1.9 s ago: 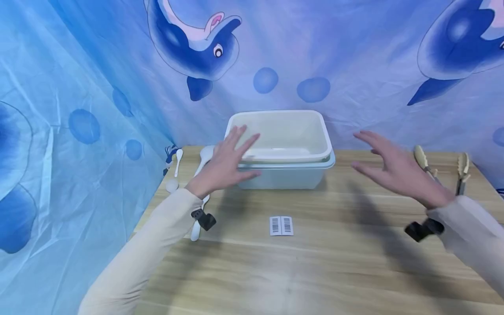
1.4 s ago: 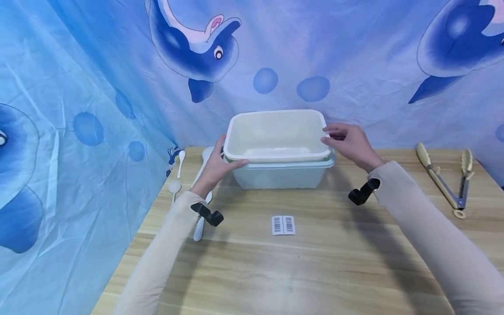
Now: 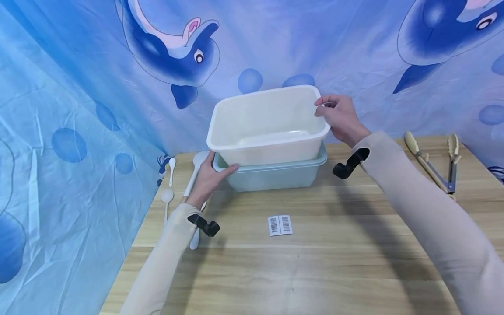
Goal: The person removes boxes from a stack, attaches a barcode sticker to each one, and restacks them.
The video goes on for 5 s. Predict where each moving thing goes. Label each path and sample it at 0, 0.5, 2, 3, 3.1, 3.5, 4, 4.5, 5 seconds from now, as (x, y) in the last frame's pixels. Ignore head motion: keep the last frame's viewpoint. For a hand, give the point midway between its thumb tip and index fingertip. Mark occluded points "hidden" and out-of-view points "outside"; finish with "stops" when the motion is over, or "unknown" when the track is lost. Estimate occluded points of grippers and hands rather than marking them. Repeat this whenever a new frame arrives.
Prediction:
white plastic bin: (268, 128) (283, 106) hidden (388, 143) stops
right hand: (313, 108) (337, 80) unknown

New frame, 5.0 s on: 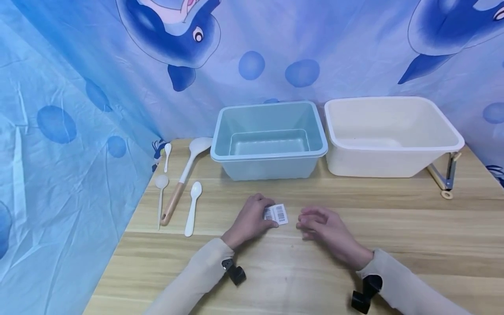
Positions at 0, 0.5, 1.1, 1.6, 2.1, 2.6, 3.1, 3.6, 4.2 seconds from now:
barcode sticker: (281, 214) (287, 207) (294, 196) (292, 192) (292, 197) (297, 197) (303, 188) (310, 182) (300, 187)
barcode sticker: (270, 215) (288, 221) (300, 211) (298, 209) (298, 212) (300, 211) (301, 210) (295, 213) (289, 223)
pale blue sticker backing sheet: (276, 214) (286, 213) (297, 203) (295, 201) (296, 206) (298, 205) (299, 201) (293, 206) (289, 217)
left hand: (273, 216) (289, 217) (289, 207) (291, 206) (292, 207) (291, 206) (289, 206) (285, 211) (285, 203)
right hand: (299, 219) (295, 207) (299, 198) (292, 202) (292, 204) (296, 197) (309, 186) (314, 179) (305, 186)

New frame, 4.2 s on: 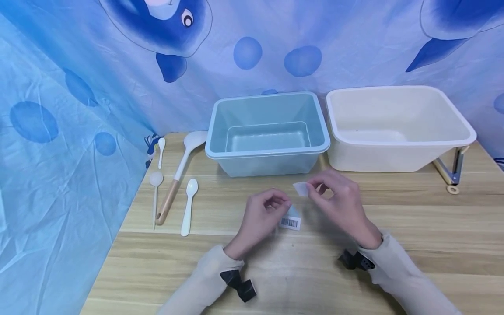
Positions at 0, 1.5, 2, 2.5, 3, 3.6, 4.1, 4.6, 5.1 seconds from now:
barcode sticker: (302, 188) (274, 181) (268, 172) (267, 167) stops
left hand: (285, 203) (262, 183) (258, 174) (258, 173) (257, 173) (265, 177) (268, 187) (278, 223) (280, 222)
right hand: (306, 186) (282, 183) (273, 175) (273, 173) (273, 175) (270, 178) (281, 183) (300, 221) (293, 222)

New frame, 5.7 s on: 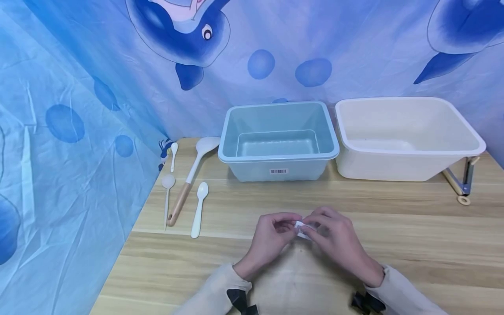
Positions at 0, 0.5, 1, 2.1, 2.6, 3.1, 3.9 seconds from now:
barcode sticker: (303, 230) (307, 233) (307, 233) (315, 233) (320, 222) (353, 209) (398, 179)
left hand: (297, 227) (303, 231) (300, 224) (294, 224) (312, 222) (342, 206) (388, 180)
right hand: (299, 228) (305, 233) (310, 235) (316, 234) (329, 221) (364, 213) (407, 180)

